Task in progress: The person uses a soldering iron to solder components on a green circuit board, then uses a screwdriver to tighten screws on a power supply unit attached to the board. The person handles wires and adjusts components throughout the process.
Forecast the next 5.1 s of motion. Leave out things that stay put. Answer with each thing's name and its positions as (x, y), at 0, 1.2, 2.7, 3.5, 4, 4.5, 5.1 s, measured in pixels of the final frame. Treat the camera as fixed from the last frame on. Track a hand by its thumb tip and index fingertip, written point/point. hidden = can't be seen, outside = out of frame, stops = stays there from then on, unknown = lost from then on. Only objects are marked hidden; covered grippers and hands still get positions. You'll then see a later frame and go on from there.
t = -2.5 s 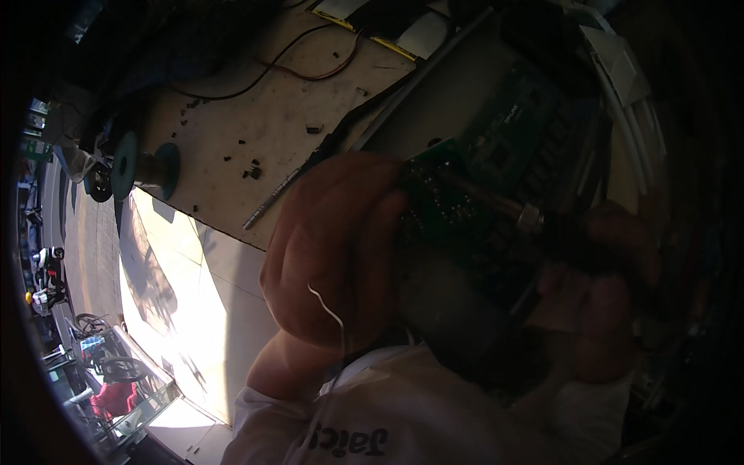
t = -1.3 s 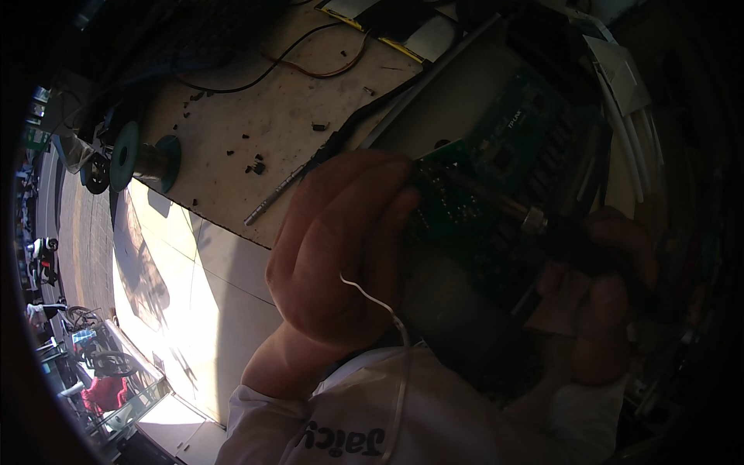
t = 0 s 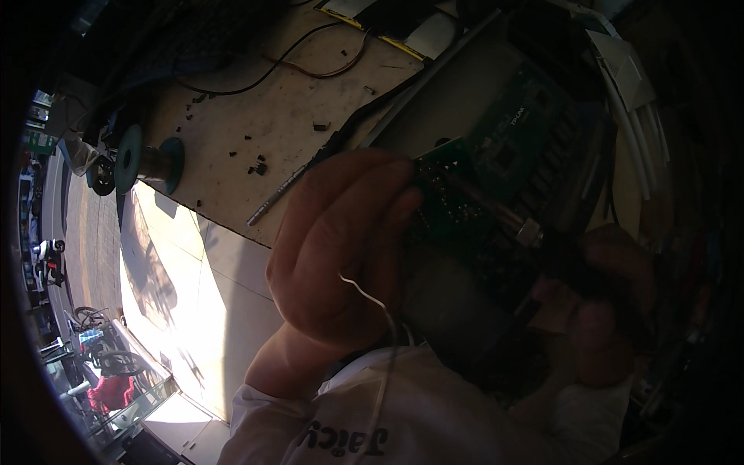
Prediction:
black-handled soldering iron: (551, 248) (570, 264) (560, 264) (556, 261) stops
strand of solder wire: (388, 316) (350, 302) (397, 297) (397, 295) (410, 303) (405, 298) (411, 294)
left hand: (408, 190)/(400, 164) (402, 194)/(400, 164) (406, 206)/(420, 171) (412, 204)/(420, 171) (413, 202)/(423, 166) stops
right hand: (577, 319)/(579, 242) (597, 332)/(592, 245) (589, 327)/(594, 261) (585, 327)/(591, 256) (586, 328)/(589, 257) (587, 324)/(592, 258) (576, 330)/(586, 263)

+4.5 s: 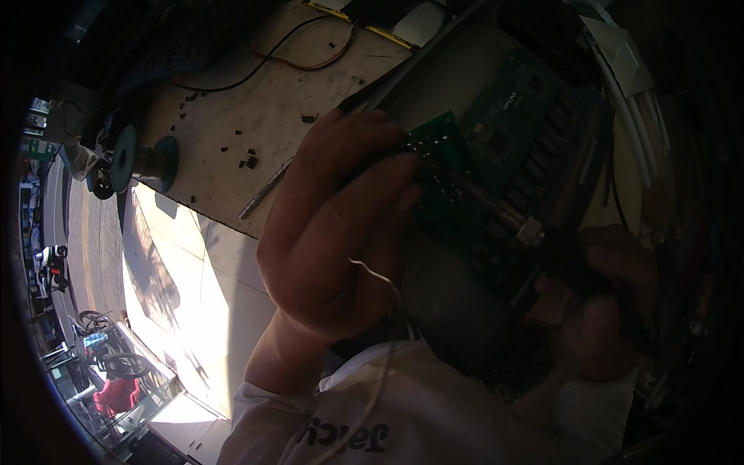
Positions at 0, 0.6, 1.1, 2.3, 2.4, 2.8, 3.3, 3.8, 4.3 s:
right hand: (588, 315)/(591, 245) (576, 321)/(585, 250) (575, 323)/(586, 251) (563, 327)/(581, 262) (563, 328)/(582, 262) (569, 328)/(581, 261) (574, 323)/(582, 261) (564, 326)/(578, 267) (567, 328)/(582, 268)

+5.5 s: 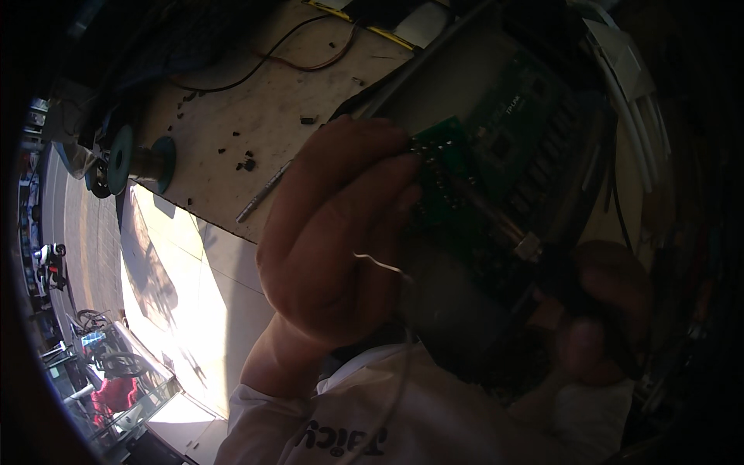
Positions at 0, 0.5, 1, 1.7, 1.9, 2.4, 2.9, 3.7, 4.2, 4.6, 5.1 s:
black-handled soldering iron: (550, 266) (548, 265) (546, 264) (547, 264) (587, 236) (473, 98) (487, 120) (529, 111) (536, 103) (544, 106) (547, 109)
small green and tan power supply board: (435, 174) (434, 173) (431, 173) (432, 174) (432, 176) (439, 174) (414, 190) (415, 168) (467, 204) (477, 227) (484, 238)
strand of solder wire: (402, 273) (406, 273) (403, 274) (377, 258) (343, 235) (308, 116) hidden hidden hidden (225, 205) (225, 205)
left hand: (394, 188)/(405, 156) (402, 190)/(415, 155) (401, 188)/(414, 152) (396, 184)/(408, 151) (389, 186)/(393, 157) (352, 186)/(372, 159) (138, 223)/(86, 230) (357, 225)/(313, 173) (450, 293)/(457, 297) (455, 307)/(443, 321) (446, 311)/(436, 329)
right hand: (570, 332)/(584, 276) (569, 332)/(586, 275) (567, 330)/(582, 273) (571, 334)/(583, 274) (593, 293)/(584, 249) (464, 211)/(459, 136) (465, 222)/(473, 180) (486, 206)/(532, 138) (538, 181)/(545, 106) (535, 189)/(549, 113) (529, 212)/(570, 105)

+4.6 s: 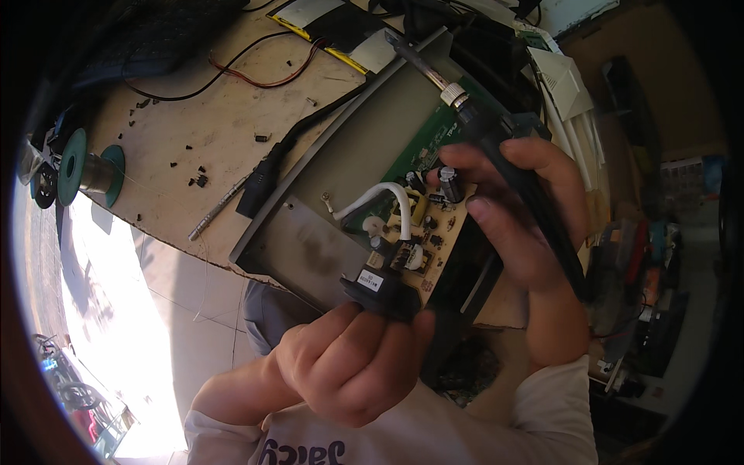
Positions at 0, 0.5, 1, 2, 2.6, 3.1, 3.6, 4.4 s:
black-handled soldering iron: (487, 130) (498, 135) (488, 135) (475, 137) (458, 141) (445, 144) (442, 143) (634, 70)
small green and tan power supply board: (418, 239) (423, 244) (404, 252) (402, 255) (392, 243) (382, 248) (379, 249) (360, 293)
left hand: (408, 313)/(399, 327) (399, 318)/(394, 334) (414, 330)/(380, 192) (389, 300)/(402, 227) (368, 294)/(388, 209) (356, 270)/(387, 208) (350, 257)/(387, 207) (115, 232)/(133, 258)
right hand: (476, 202)/(492, 137) (472, 223)/(512, 131) (469, 231)/(506, 133) (458, 222)/(492, 143) (450, 222)/(480, 155) (444, 222)/(474, 165) (446, 222)/(476, 166) (661, 85)/(646, 77)

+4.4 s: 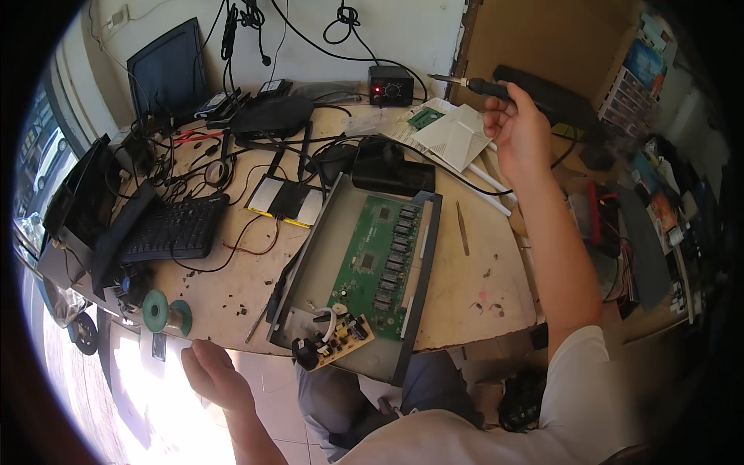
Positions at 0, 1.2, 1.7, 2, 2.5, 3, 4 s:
black-handled soldering iron: (488, 88) (411, 140) (417, 142) stops
left hand: (199, 342)/(213, 356) (213, 314)/(226, 331) (211, 318)/(224, 332) (211, 331)/(223, 341) (214, 321)/(228, 334) (225, 344)/(235, 344) (264, 435)/(268, 432)
right hand: (503, 82)/(490, 90) (428, 124)/(429, 134) (414, 70)/(418, 80) (399, 73)/(396, 82) (419, 60)/(423, 73) (577, 89)/(564, 82) (394, 374)/(388, 359)

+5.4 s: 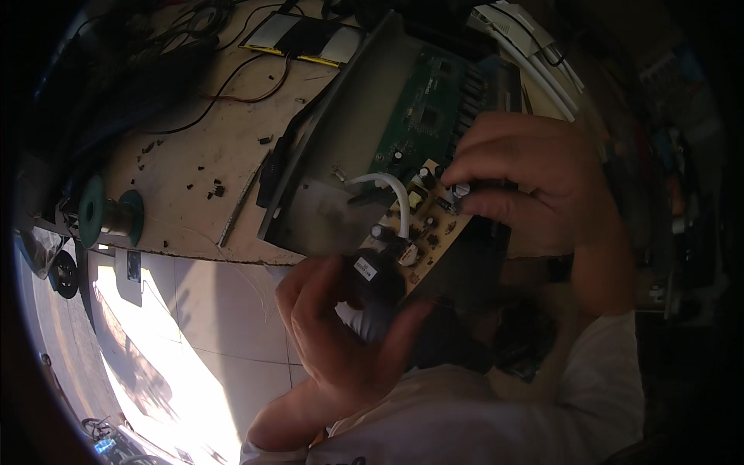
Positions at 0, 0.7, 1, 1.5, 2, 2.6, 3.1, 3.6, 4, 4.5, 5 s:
small green and tan power supply board: (416, 228) (412, 216) (415, 215) (413, 213) (407, 213) (415, 214) (434, 216) stops
left hand: (422, 307)/(340, 259) (432, 309)/(363, 285) (426, 308)/(365, 286) (425, 304)/(366, 293) (435, 293)/(394, 316) (442, 296)/(406, 323) (449, 313)/(445, 329) (422, 332)/(438, 341) (412, 333)/(434, 344) (410, 327)/(430, 339) (410, 326)/(429, 330)
right hand: (459, 210)/(447, 177) (459, 203)/(448, 159) (459, 210)/(452, 163) (465, 228)/(466, 185) (471, 203)/(465, 162) (471, 189)/(460, 148) (467, 175)/(452, 141) (472, 172)/(449, 137) (465, 180)/(448, 137) (466, 175)/(447, 137) (457, 189)/(446, 144)

